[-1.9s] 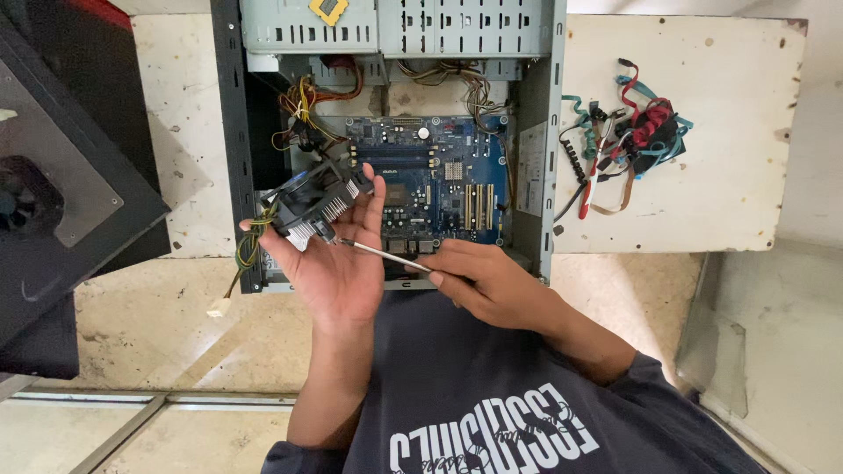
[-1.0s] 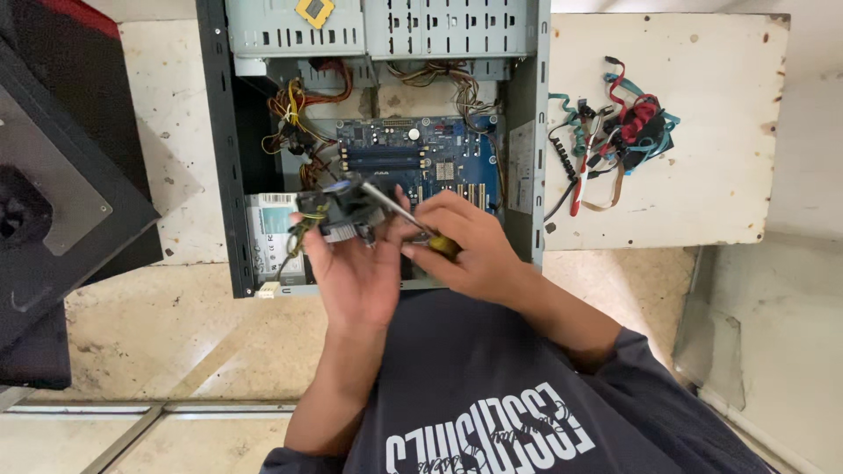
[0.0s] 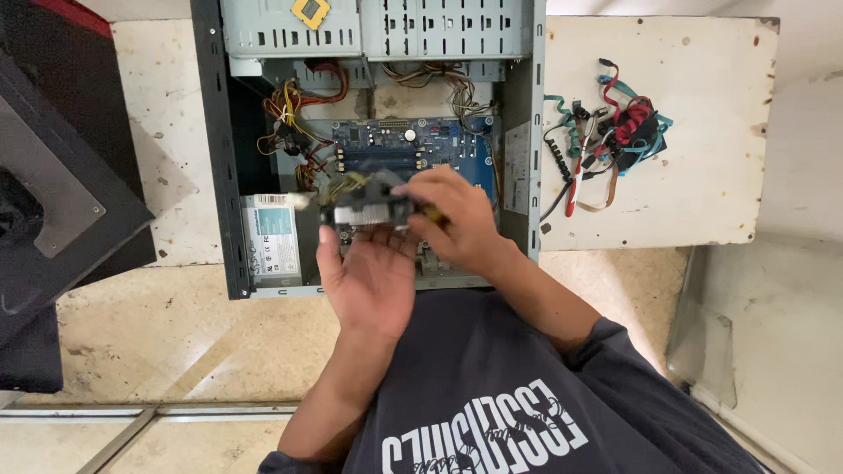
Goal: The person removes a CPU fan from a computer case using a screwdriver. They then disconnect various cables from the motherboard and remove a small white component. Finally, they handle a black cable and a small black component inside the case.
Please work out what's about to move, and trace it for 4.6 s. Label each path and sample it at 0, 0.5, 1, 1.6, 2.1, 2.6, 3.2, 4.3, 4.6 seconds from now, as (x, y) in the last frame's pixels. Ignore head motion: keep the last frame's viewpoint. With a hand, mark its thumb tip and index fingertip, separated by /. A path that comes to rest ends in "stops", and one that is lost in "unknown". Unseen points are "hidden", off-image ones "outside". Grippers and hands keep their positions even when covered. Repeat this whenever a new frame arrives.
CPU cooler fan with heatsink: (369, 205) (384, 217) (339, 196) (333, 207) (349, 207) (383, 213) (404, 216) (402, 216) (408, 221)
yellow-handled screwdriver: (419, 208) (447, 165) (419, 194) (378, 247) (382, 247) (381, 248) (379, 269) (394, 263) (401, 242)
left hand: (322, 229)/(370, 220) (331, 205)/(370, 185) (283, 207)/(298, 174) (273, 241)/(279, 207) (293, 246)/(318, 233) (342, 240)/(366, 238) (370, 254)/(387, 253) (359, 251)/(377, 250) (373, 256)/(386, 256)
right hand: (403, 224)/(403, 191) (419, 197)/(419, 178) (438, 216)/(416, 197) (413, 247)/(374, 230) (416, 244)/(379, 232) (412, 248)/(376, 227) (405, 264)/(379, 246) (419, 261)/(386, 241) (428, 235)/(392, 226)

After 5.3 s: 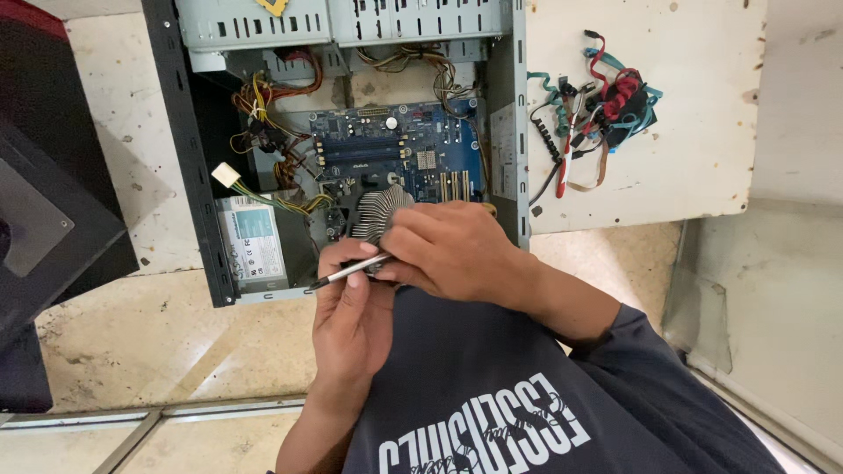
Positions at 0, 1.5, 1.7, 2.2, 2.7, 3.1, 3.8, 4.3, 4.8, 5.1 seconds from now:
CPU cooler fan with heatsink: (377, 219) (375, 216) (359, 220) (342, 223) (352, 217) (351, 213) (356, 237) (378, 241) (334, 239) (338, 233)
yellow-handled screwdriver: (371, 262) (382, 256) (406, 266) (415, 251) (423, 291) (399, 264) (441, 238) (479, 211) (461, 225) (440, 252)
left hand: (346, 270)/(364, 260) (358, 264)/(372, 252) (361, 271)/(344, 248) (376, 258)/(330, 235) (370, 246)/(338, 220) (369, 246)/(337, 218) (329, 276)/(301, 222) (377, 280)/(352, 241) (301, 272)/(270, 228) (309, 269)/(273, 227)
right hand: (375, 277)/(395, 249) (398, 264)/(382, 243) (419, 245)/(391, 226) (384, 253)/(377, 245) (397, 255)/(381, 246) (398, 239)/(374, 235) (409, 213)/(409, 196) (431, 206)/(424, 223) (417, 222)/(416, 203) (408, 218)/(405, 215)

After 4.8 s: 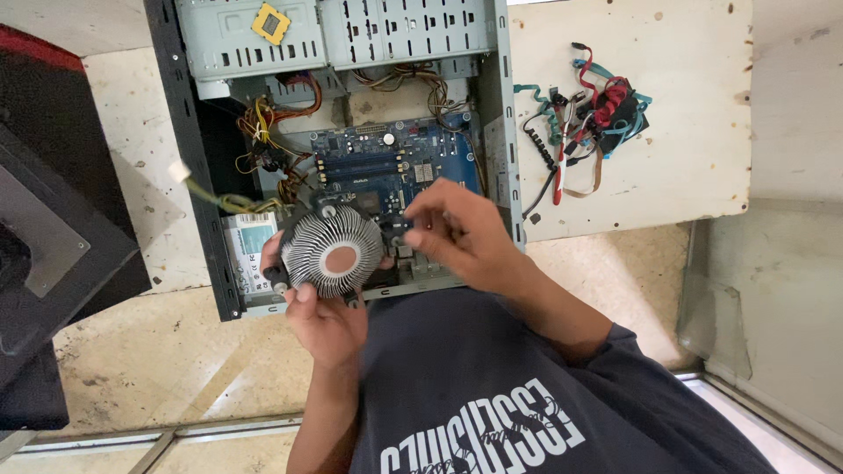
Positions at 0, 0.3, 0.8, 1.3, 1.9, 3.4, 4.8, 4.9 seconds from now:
CPU cooler fan with heatsink: (332, 250) (335, 244) (335, 243) (317, 235) (313, 239) (309, 246) (299, 242) (302, 240)
yellow-handled screwdriver: (450, 232) (432, 259) (435, 232) (386, 284) (390, 251) (369, 300) (355, 284) (351, 287)
left hand: (301, 283)/(271, 242) (309, 280)/(274, 241) (314, 283)/(276, 252) (324, 275)/(268, 251) (325, 270)/(265, 251) (339, 284)/(265, 263) (310, 283)/(255, 261) (308, 278)/(258, 260)
right hand: (409, 231)/(407, 213) (401, 228)/(397, 225) (395, 221)/(402, 222) (366, 271)/(365, 265) (365, 257)/(372, 280) (361, 281)/(372, 272) (360, 280)/(358, 265) (357, 281)/(359, 270)

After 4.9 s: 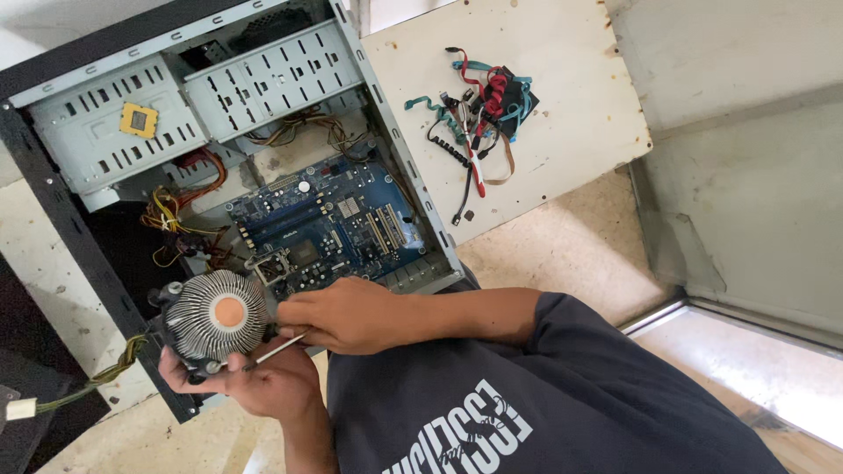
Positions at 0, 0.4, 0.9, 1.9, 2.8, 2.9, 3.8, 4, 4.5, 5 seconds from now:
CPU cooler fan with heatsink: (216, 319) (189, 324) (163, 352) (63, 452) (147, 417) (140, 398) (126, 339) (118, 336) stops
yellow-handled screwdriver: (286, 345) (319, 284) (517, 143) (449, 155) hidden hidden hidden hidden hidden hidden
red and white toothbrush: (474, 158) (474, 158) (474, 158) (474, 158) (474, 158) (474, 158) (346, 201) (330, 253) (272, 251) (293, 212)
left hand: (230, 355)/(171, 355) (186, 369)/(148, 351) (138, 414)/(139, 363) outside (167, 435)/(132, 435) (167, 409)/(133, 414) (121, 357)/(123, 330) (156, 320)/(129, 323) (166, 339)/(125, 343) (192, 409)/(187, 410)
right hand: (289, 338)/(291, 325) (302, 301)/(291, 281) (493, 119)/(508, 100) (446, 173)/(446, 141) (504, 145)/(506, 142) (492, 164)/(498, 165) (379, 202)/(381, 203) (344, 244)/(348, 238) (284, 239)/(282, 235) (302, 197)/(310, 197)

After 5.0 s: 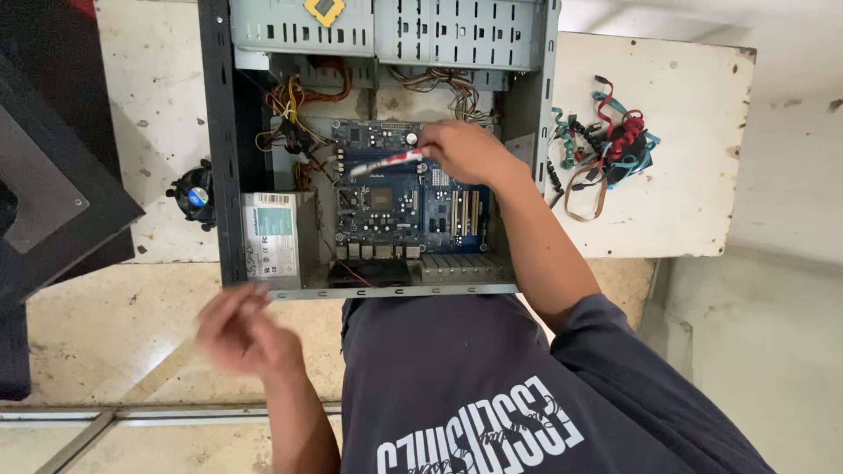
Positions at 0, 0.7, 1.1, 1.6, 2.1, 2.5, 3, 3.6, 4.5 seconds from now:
red and white toothbrush: (399, 158) (427, 147) (425, 150) (414, 188) (394, 186) (364, 204) (359, 156) (377, 141) hidden
metal CPU socket load plate: (349, 200) (352, 196) (382, 199) stops
left hand: (247, 295)/(241, 293) (351, 204)/(333, 171) (369, 221)/(377, 179) (332, 193)/(328, 198) (270, 170)/(274, 158) (273, 166)/(276, 159) stops
right hand: (420, 149)/(423, 152) (431, 139)/(436, 140) (433, 142)/(436, 142) (421, 180)/(414, 174) (399, 180)/(396, 175) (366, 200)/(369, 195) (377, 162)/(375, 153) (379, 151)/(381, 143) (424, 120)/(428, 105)

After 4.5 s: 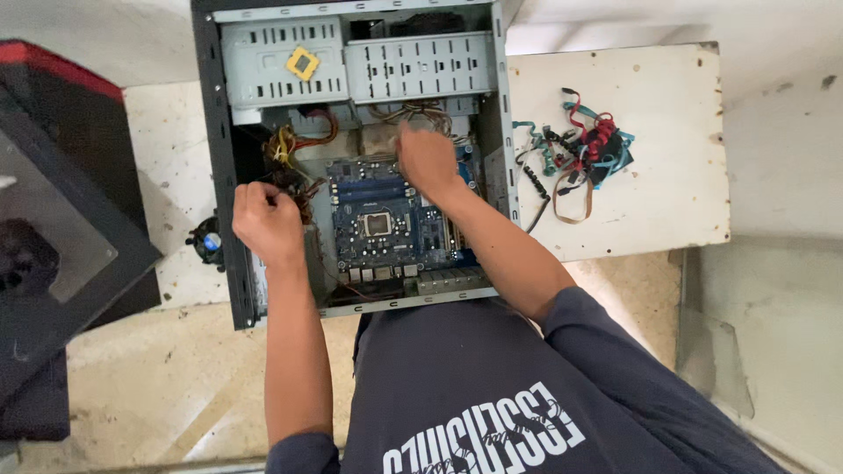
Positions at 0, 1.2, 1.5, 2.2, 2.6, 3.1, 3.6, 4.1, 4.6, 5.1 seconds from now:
red and white toothbrush: hidden (467, 125) (478, 121) (525, 119) (559, 117) (535, 212) (527, 201) stops
square gold CPU chip: (302, 63) (302, 63) (302, 63) (302, 63) (302, 63) (302, 63) (302, 63) (302, 63) (332, 84) (371, 111)
left hand: (268, 199)/(271, 197) (271, 193)/(272, 190) (272, 191)/(277, 193) (279, 191)/(282, 190) (316, 195)/(312, 190) (324, 211)/(314, 197) (302, 192)/(300, 188) (303, 187)/(299, 184) (303, 189)/(301, 187) (313, 195)/(309, 181)
right hand: (402, 146)/(405, 133) (477, 141)/(481, 127) (490, 136)/(494, 119) (485, 170)/(489, 177) (566, 145)/(576, 140) (533, 204)/(544, 189) (534, 151)/(580, 110) (329, 85)/(310, 54) (307, 66)/(301, 60) (374, 103)/(361, 88)

